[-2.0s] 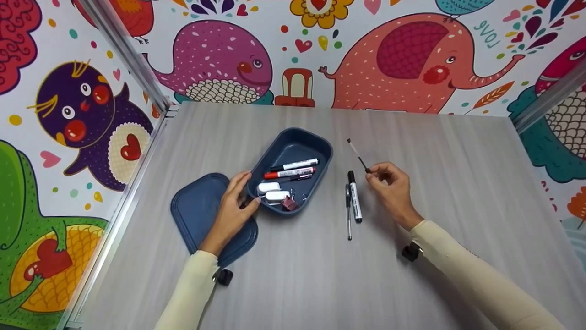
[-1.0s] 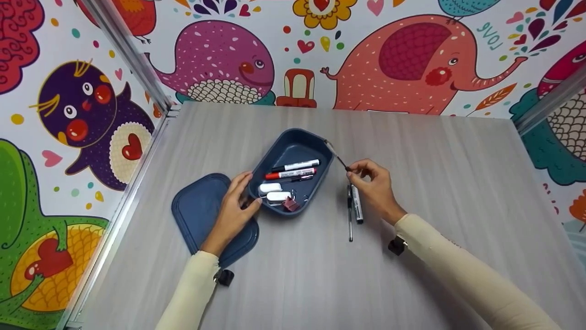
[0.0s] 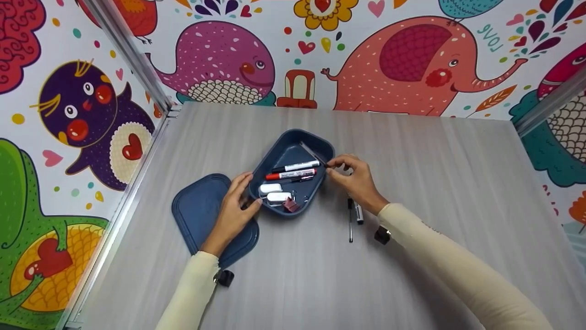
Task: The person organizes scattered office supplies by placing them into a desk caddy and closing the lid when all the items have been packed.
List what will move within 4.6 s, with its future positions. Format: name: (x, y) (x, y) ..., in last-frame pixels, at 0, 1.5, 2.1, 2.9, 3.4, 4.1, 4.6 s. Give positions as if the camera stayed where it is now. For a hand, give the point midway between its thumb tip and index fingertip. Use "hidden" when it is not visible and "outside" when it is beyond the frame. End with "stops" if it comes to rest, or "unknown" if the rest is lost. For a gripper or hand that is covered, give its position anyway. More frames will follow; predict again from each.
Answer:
clear pen with black cap: (318, 158) (292, 170) (289, 179) stops
right hand: (327, 172) (300, 177) (305, 171) (321, 171) (335, 177) (353, 189) (360, 198)

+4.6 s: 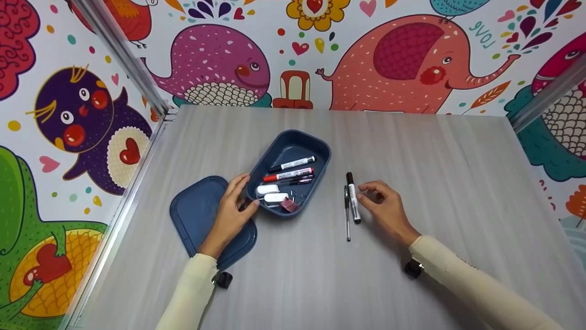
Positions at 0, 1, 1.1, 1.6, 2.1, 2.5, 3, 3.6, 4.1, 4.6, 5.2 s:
white marker with black cap: (353, 197) (353, 197) (353, 197) (352, 191) (353, 190) (357, 187) (358, 182) (355, 181) (354, 177) (353, 173) (351, 169)
right hand: (357, 197) (353, 207) (353, 207) (355, 205) (357, 203) (360, 200) (361, 196) (357, 192) (357, 189) (357, 187) (356, 183)

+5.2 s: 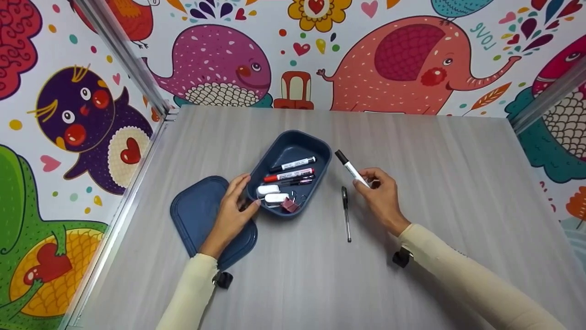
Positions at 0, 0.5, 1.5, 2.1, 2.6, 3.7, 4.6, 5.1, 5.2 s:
white marker with black cap: (353, 170) (349, 169) (327, 167) (314, 165) (304, 163) (290, 168) (291, 176) stops
right hand: (357, 183) (351, 182) (330, 177) (316, 172) (308, 170) (295, 173) (305, 171) (316, 175) (318, 176)

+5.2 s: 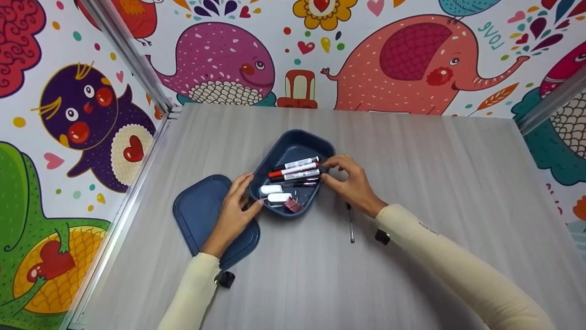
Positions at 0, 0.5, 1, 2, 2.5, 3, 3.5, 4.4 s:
clear pen with black cap: (350, 214) (350, 214) (350, 214) (350, 214) (350, 215) (352, 212) (353, 207) (351, 199)
right hand: (322, 175) (334, 181) (344, 192) (351, 214) (352, 218) (350, 217) (350, 213) (351, 206)

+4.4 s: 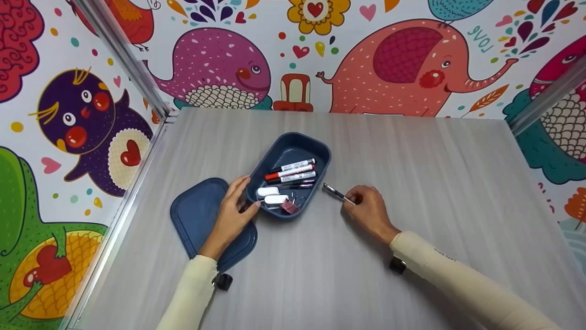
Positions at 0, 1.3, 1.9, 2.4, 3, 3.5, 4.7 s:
clear pen with black cap: (347, 200) (337, 179) (324, 175) (317, 174) (304, 174) (298, 172) (297, 169)
right hand: (347, 207) (338, 188) (325, 182) (319, 180) (308, 180) (304, 177) (296, 174)

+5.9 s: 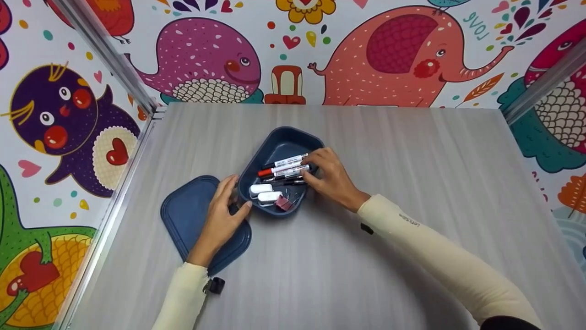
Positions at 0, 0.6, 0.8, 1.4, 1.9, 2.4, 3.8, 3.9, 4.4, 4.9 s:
left hand: (244, 192) (236, 205) (231, 210) (217, 228) (206, 245) (202, 255) (193, 269) (192, 270) (192, 272) (186, 271)
right hand: (301, 173) (296, 189) (290, 197) (270, 220) (257, 234) (250, 242) (248, 237) (248, 237) (248, 238) (243, 235)

